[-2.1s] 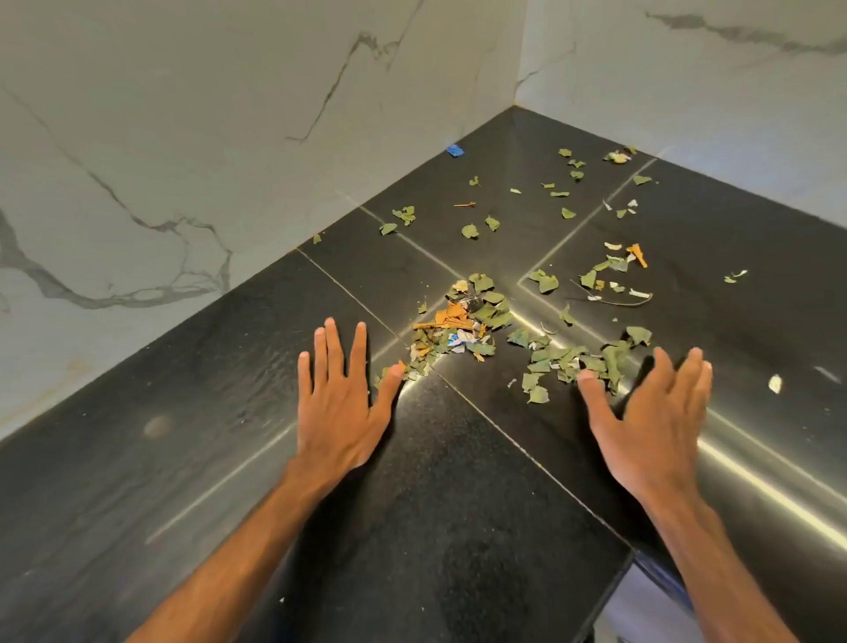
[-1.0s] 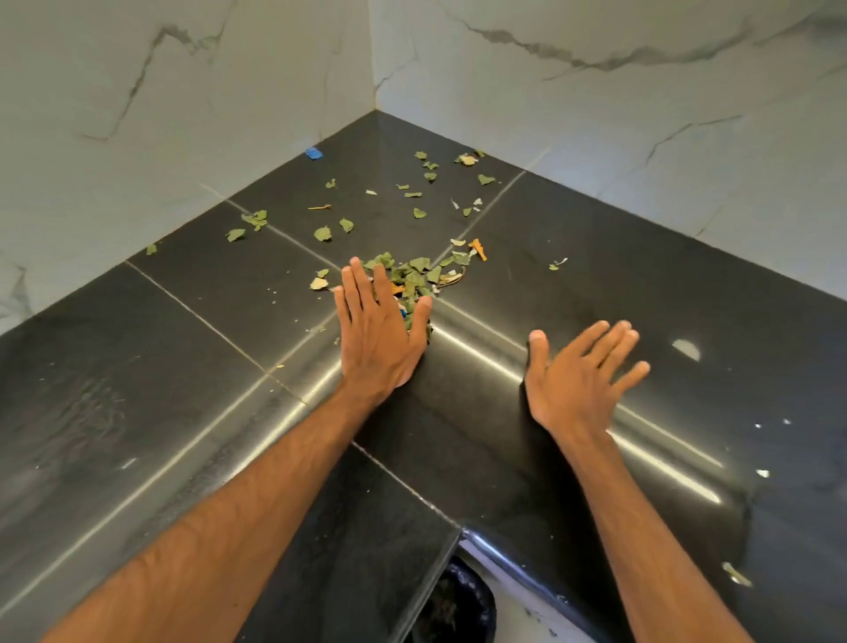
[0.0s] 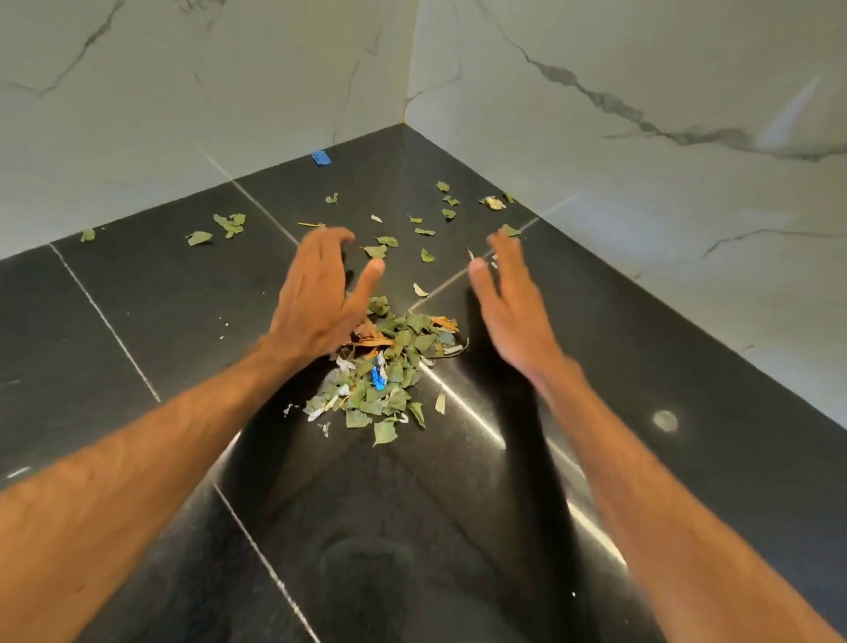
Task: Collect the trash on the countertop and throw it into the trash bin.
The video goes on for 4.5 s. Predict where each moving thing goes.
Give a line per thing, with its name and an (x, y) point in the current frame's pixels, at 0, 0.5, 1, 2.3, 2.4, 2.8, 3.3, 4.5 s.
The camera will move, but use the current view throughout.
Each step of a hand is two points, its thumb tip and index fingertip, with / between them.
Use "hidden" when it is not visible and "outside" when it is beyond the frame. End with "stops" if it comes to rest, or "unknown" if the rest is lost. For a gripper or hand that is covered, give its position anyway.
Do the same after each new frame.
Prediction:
pile of green leaves, peels and wrapper scraps: (381, 369) (381, 369) (381, 369) (381, 369) (381, 369) (381, 369) (382, 356) (340, 368)
small blue wrapper: (320, 158) (320, 158) (320, 158) hidden hidden (356, 252) (362, 276) (333, 270)
left hand: (379, 260)/(355, 244) (369, 218)/(335, 210) (364, 212)/(336, 210) (343, 205)/(285, 196) (341, 207)/(288, 196) (332, 208)/(318, 211) (339, 209)/(342, 226) (211, 253)/(160, 222)
right hand: (476, 262)/(492, 237) (449, 232)/(461, 204) (405, 236)/(399, 216) (316, 188)/(304, 178) (332, 207)/(313, 203) (361, 247)/(345, 227) (422, 281)/(441, 251) (313, 262)/(341, 241)

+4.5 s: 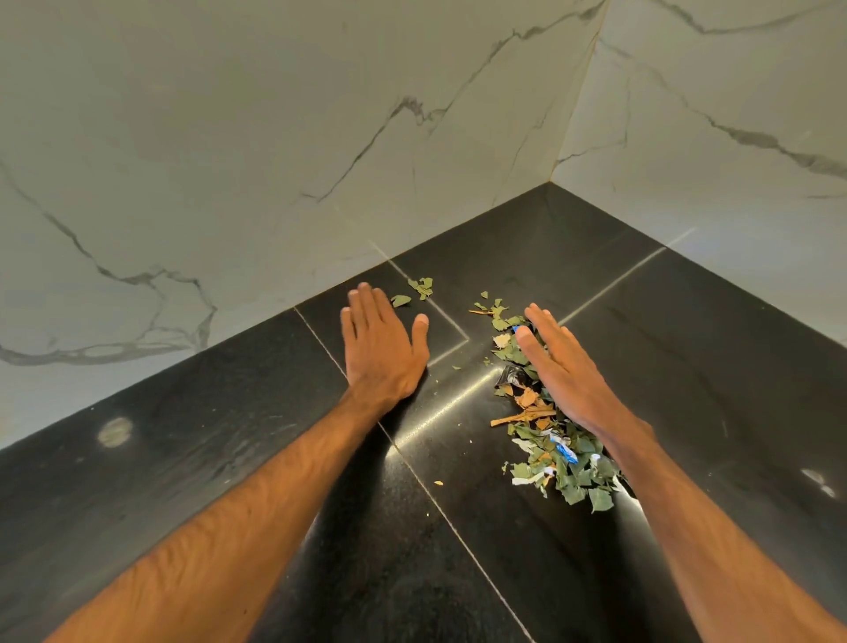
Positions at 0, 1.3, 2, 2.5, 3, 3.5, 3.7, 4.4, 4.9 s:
pile of green leaves, peels and wrapper scraps: (549, 431) (576, 470) (544, 446) (531, 444) (651, 417) (701, 434) (698, 440) (710, 447) (729, 459)
small blue wrapper: (516, 330) (545, 416) (548, 426) hidden hidden hidden hidden hidden hidden
left hand: (419, 317)/(374, 289) (552, 393)/(561, 368) (542, 385)/(553, 378) (508, 375)/(523, 367) (587, 477)/(548, 383) (653, 445)/(599, 351) (636, 456)/(619, 391) (664, 514)/(641, 478) (648, 463)/(614, 473)
right hand: (522, 330)/(528, 306) (560, 597)/(624, 440) (493, 470)/(546, 383) (532, 441)/(535, 421) (628, 384)/(612, 396) (684, 396)/(661, 402) (678, 402)/(653, 407) (692, 411)/(666, 415) (707, 418)/(681, 421)

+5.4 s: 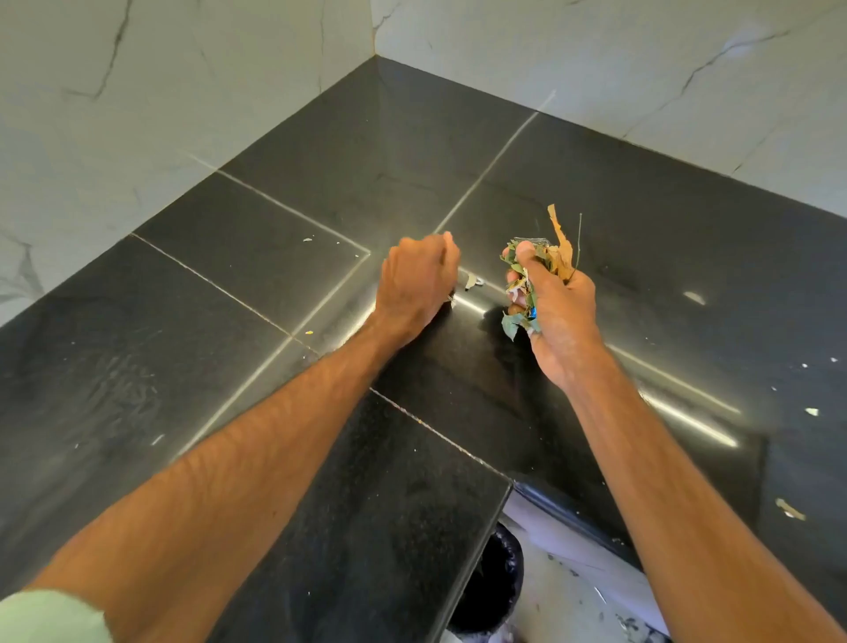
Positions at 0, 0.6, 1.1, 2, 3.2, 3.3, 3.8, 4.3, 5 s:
pile of green leaves, peels and wrapper scraps: (532, 272) (614, 479) outside (485, 596) (521, 640) (521, 640) hidden hidden hidden
left hand: (445, 233)/(428, 272) (499, 463)/(503, 497) outside (449, 576)/(458, 574) (477, 375)/(407, 325) (526, 363)/(464, 303) (702, 324)/(665, 288) (690, 310)/(685, 297) (695, 311)/(675, 293)
right hand: (521, 248)/(510, 253) (583, 425)/(558, 425) (549, 622)/(538, 626) (497, 578)/(489, 575) (639, 400)/(701, 357) (666, 399)/(734, 358) (748, 425)/(832, 430) outside outside

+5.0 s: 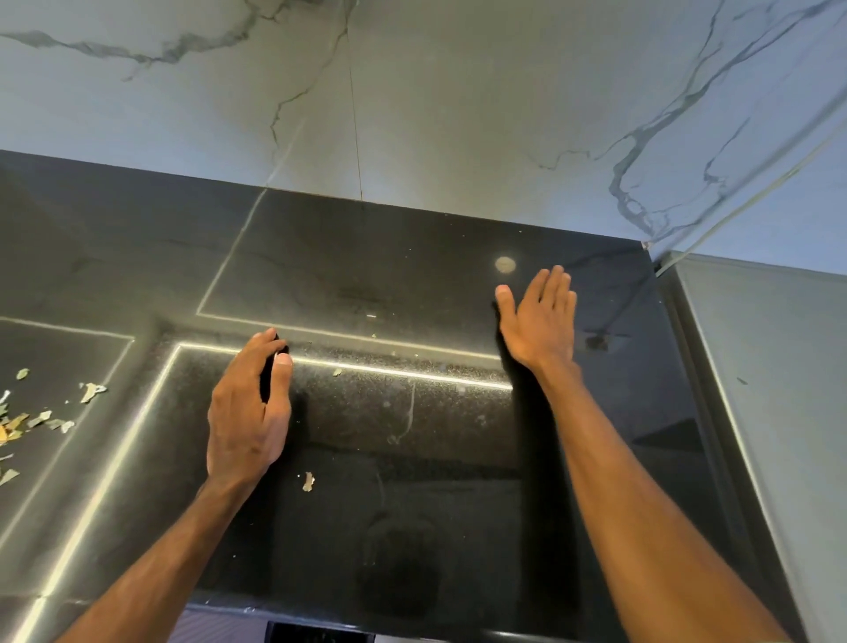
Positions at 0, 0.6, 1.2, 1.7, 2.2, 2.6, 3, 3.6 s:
small bunch of leaf and peel crumbs: (16, 427) (16, 427) (16, 427) (25, 456) outside (29, 474) outside (30, 528)
left hand: (282, 356)/(284, 338) (216, 354)/(224, 333) outside outside outside (35, 433)/(69, 389) outside/(44, 402) (48, 475)/(92, 427)
right hand: (504, 289)/(550, 276) (272, 400)/(265, 372) (148, 417)/(247, 362) outside (39, 439)/(24, 403) (93, 423)/(76, 401) (146, 462)/(128, 439) (149, 472)/(110, 472)

